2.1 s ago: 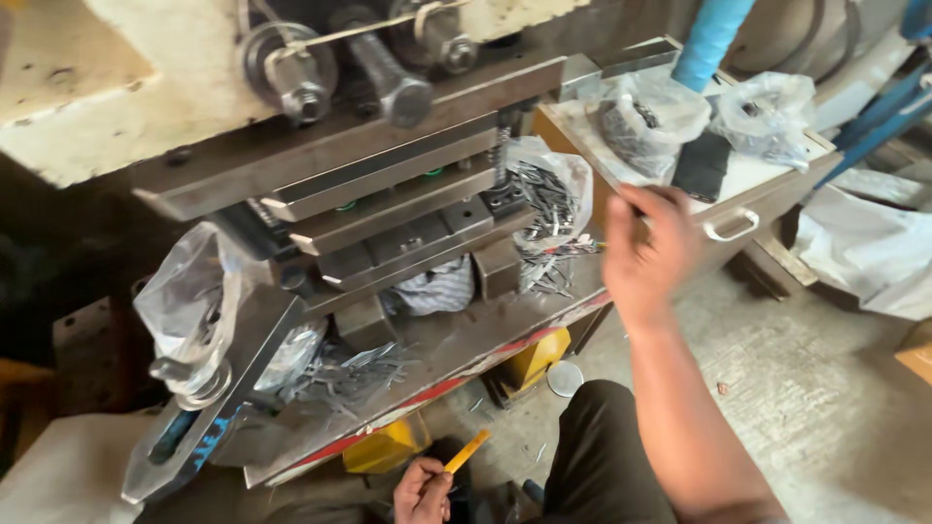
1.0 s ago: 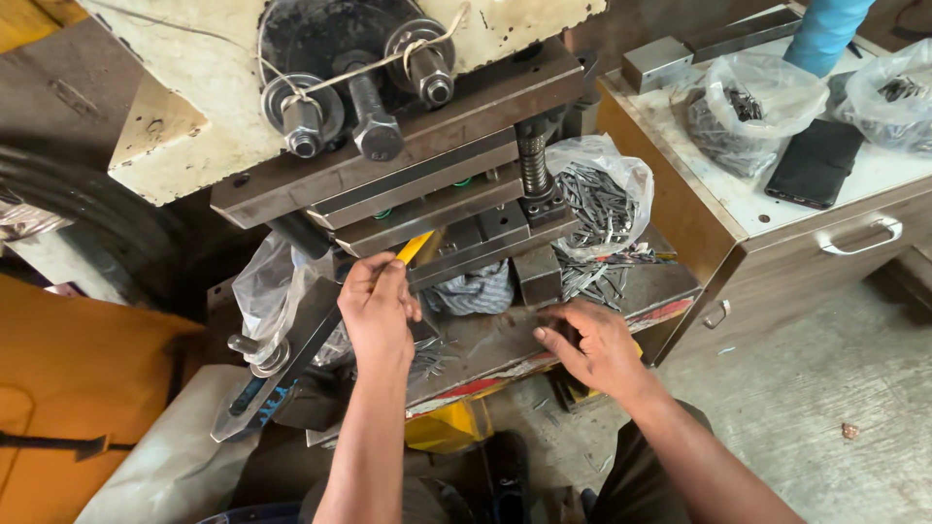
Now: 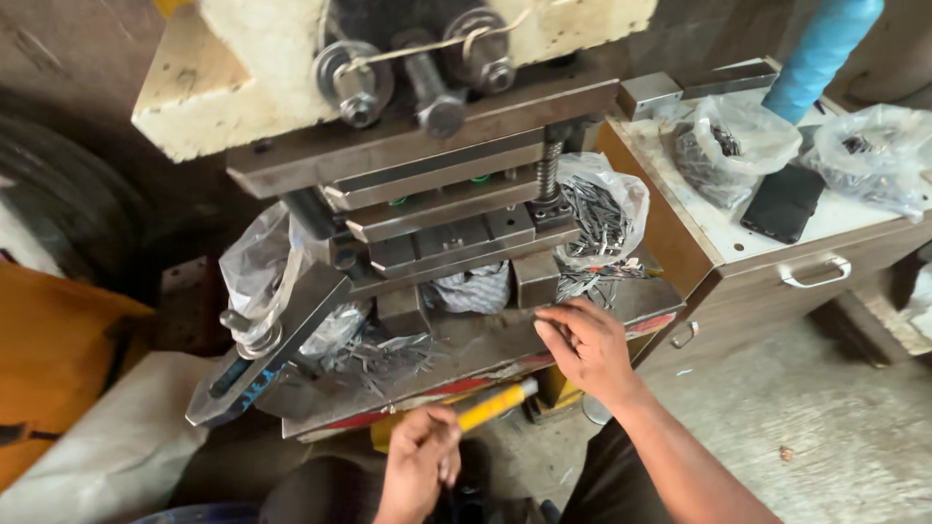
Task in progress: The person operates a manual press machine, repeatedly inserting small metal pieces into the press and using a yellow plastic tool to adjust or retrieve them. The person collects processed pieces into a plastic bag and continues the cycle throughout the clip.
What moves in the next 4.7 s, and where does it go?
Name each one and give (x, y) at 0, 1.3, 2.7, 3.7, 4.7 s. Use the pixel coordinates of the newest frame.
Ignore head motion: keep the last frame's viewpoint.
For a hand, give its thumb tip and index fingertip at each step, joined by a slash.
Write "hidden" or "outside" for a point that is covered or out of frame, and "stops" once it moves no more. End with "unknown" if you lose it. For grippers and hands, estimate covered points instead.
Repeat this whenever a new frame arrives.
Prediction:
yellow plastic tool with metal tip: (489, 408) (514, 441) (494, 430) (500, 451) (495, 447)
left hand: (455, 422)/(455, 421) (505, 454)/(502, 449) (485, 445)/(484, 446) (493, 465)/(493, 460) (483, 458)/(483, 454)
right hand: (538, 324)/(539, 308) (498, 255)/(504, 220) (467, 212)/(489, 170) (506, 368)/(523, 321) (496, 401)/(522, 339)

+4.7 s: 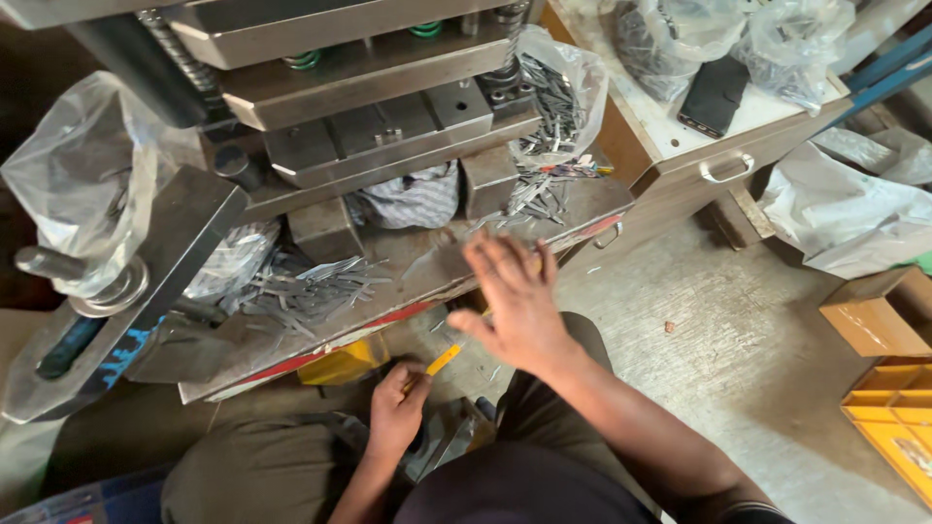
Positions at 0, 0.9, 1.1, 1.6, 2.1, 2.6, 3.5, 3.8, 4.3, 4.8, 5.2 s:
small flat metal strip: hidden hidden hidden (463, 274) (412, 95) hidden hidden hidden hidden hidden hidden
right hand: (451, 318)/(474, 248) (446, 283)/(459, 234) (491, 256)/(500, 212) (480, 272)/(480, 263) (430, 142)/(424, 115) (381, 104)/(392, 48) (354, 108)/(373, 78) (356, 106)/(375, 75) (346, 117)/(365, 74) (382, 106)/(403, 55) (393, 106)/(416, 53)

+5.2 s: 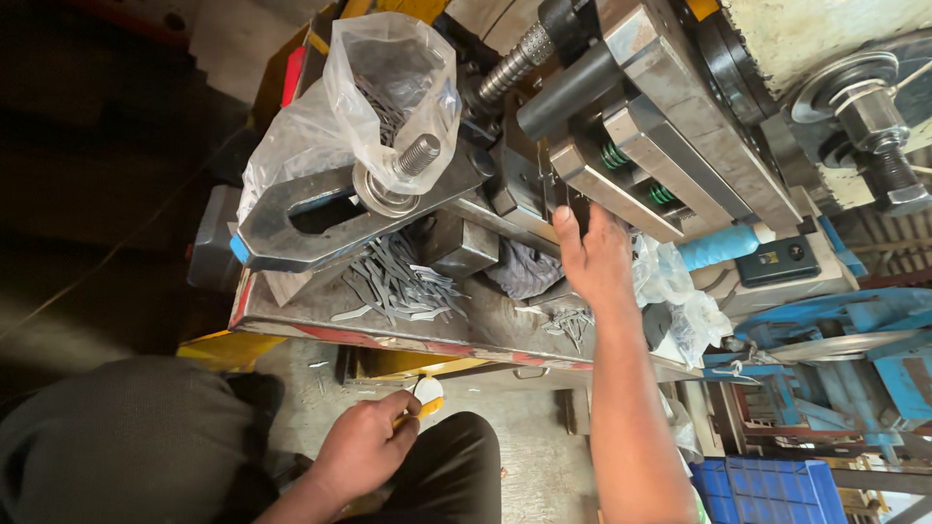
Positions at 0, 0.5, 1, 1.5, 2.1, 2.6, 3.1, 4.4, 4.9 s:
yellow plastic tool with metal tip: (425, 409) (425, 408) (421, 407) (419, 411) (417, 408) (402, 415) (407, 445) (425, 478) (411, 438)
left hand: (414, 425)/(414, 412) (413, 424)/(412, 414) (411, 422)/(411, 410) (409, 426)/(407, 411) (407, 423)/(407, 408) (396, 422)/(395, 408) (397, 457)/(396, 446) (419, 489)/(417, 477) (396, 455)/(395, 450)
right hand: (563, 212)/(587, 191) (565, 218)/(588, 195) (537, 267)/(591, 226) (555, 225)/(599, 182) (551, 240)/(595, 202) (529, 349)/(576, 302) outside/(380, 491) (414, 509)/(426, 479) (422, 500)/(453, 497)

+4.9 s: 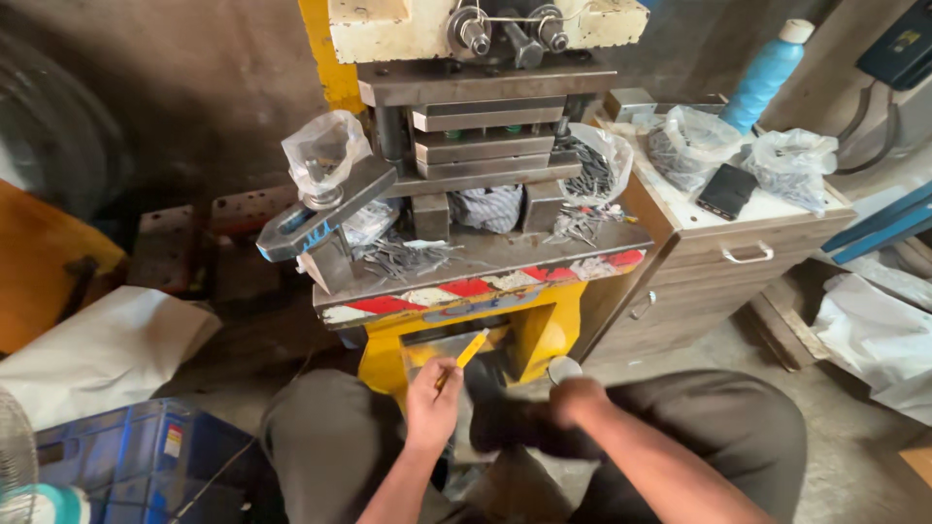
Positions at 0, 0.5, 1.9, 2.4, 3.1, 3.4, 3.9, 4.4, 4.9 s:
yellow plastic tool with metal tip: (467, 354) (475, 357) (499, 236) (485, 152) (484, 169) (455, 182) (444, 182) (445, 182) (458, 171)
small flat metal strip: (486, 153) (486, 153) (486, 153) (486, 153) (486, 153) (486, 153) (517, 140) hidden hidden
left hand: (461, 368)/(460, 366) (479, 367)/(474, 359) (489, 267)/(488, 252) (477, 170)/(478, 158) (471, 199)/(474, 190) (445, 219)/(443, 210) (428, 216)/(426, 207) (424, 214)/(427, 211) (442, 202)/(444, 196)
right hand: (523, 413)/(563, 412) (500, 455)/(523, 451) (512, 446)/(523, 445) (534, 432)/(531, 428) (559, 303)/(558, 284) (516, 202)/(521, 154) (519, 162)/(514, 142) (637, 188)/(643, 179) (590, 209)/(594, 199)

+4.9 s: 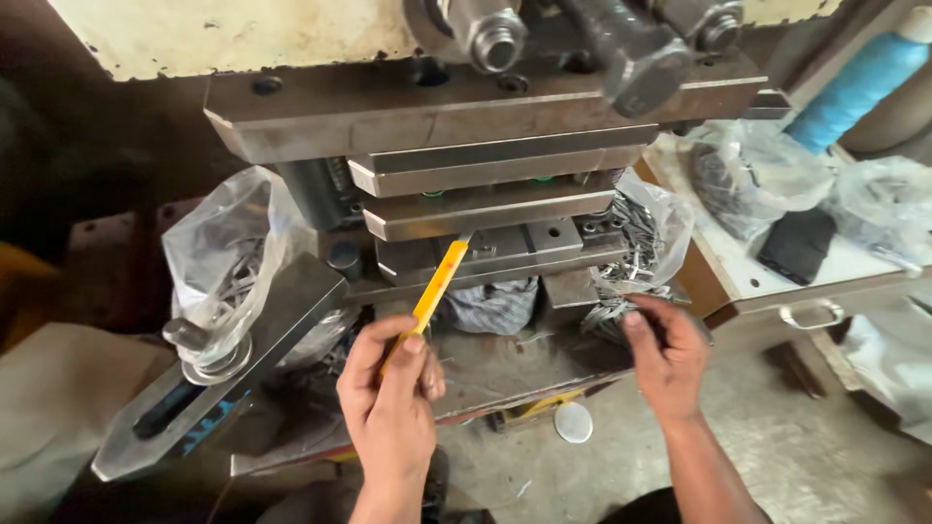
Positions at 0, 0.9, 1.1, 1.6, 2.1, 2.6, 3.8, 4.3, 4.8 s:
yellow plastic tool with metal tip: (437, 288) (469, 236) (473, 261) (533, 415) (442, 390) (447, 389) (446, 385) (454, 387) (454, 390)
small flat metal strip: (626, 303) (624, 310) (624, 309) (603, 304) hidden hidden (499, 242) hidden hidden
left hand: (411, 344)/(415, 331) (446, 251)/(447, 240) (440, 305)/(444, 294) (488, 431)/(495, 425) (390, 431)/(399, 421) (399, 433)/(411, 419) (401, 431)/(408, 416) (410, 430)/(417, 414) (407, 436)/(416, 422)
right hand: (631, 311)/(636, 294) (627, 315)/(624, 301) (632, 315)/(627, 301) (606, 310)/(613, 282) (484, 273)/(508, 217) (467, 279)/(507, 196) (532, 284)/(553, 213) (495, 285)/(528, 206) (512, 246)/(527, 190)

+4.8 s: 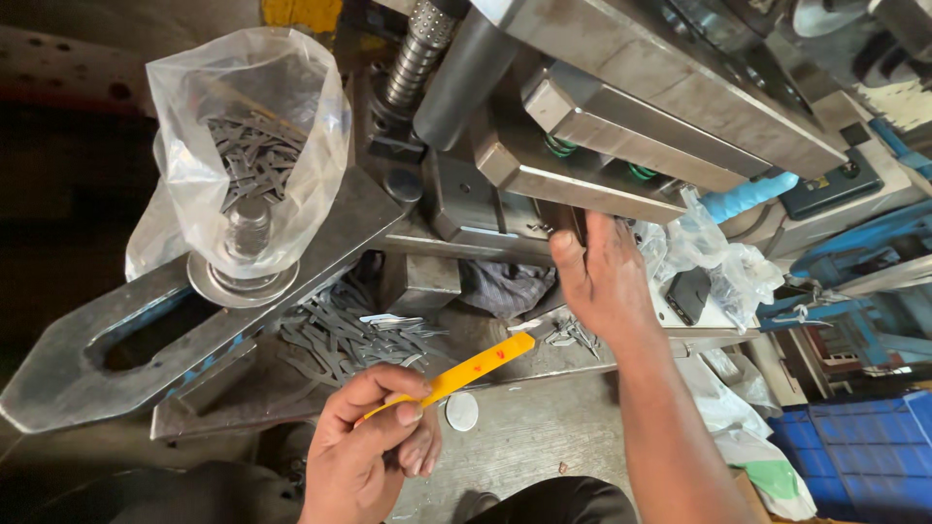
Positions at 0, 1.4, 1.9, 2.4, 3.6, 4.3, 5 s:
yellow plastic tool with metal tip: (470, 370) (457, 370) (455, 374) (448, 368) (463, 364) (474, 367) (473, 371)
left hand: (407, 413)/(421, 398) (387, 422)/(404, 402) (387, 418)/(404, 401) (384, 416)/(400, 397) (406, 406)/(419, 392) (421, 411)/(430, 395) (418, 413)/(427, 395)
right hand: (558, 236)/(581, 185) (514, 267)/(572, 209) (536, 374)/(549, 348) (524, 367)/(529, 344) (551, 250)/(573, 206) (533, 212)/(548, 174) (534, 211)/(557, 164)

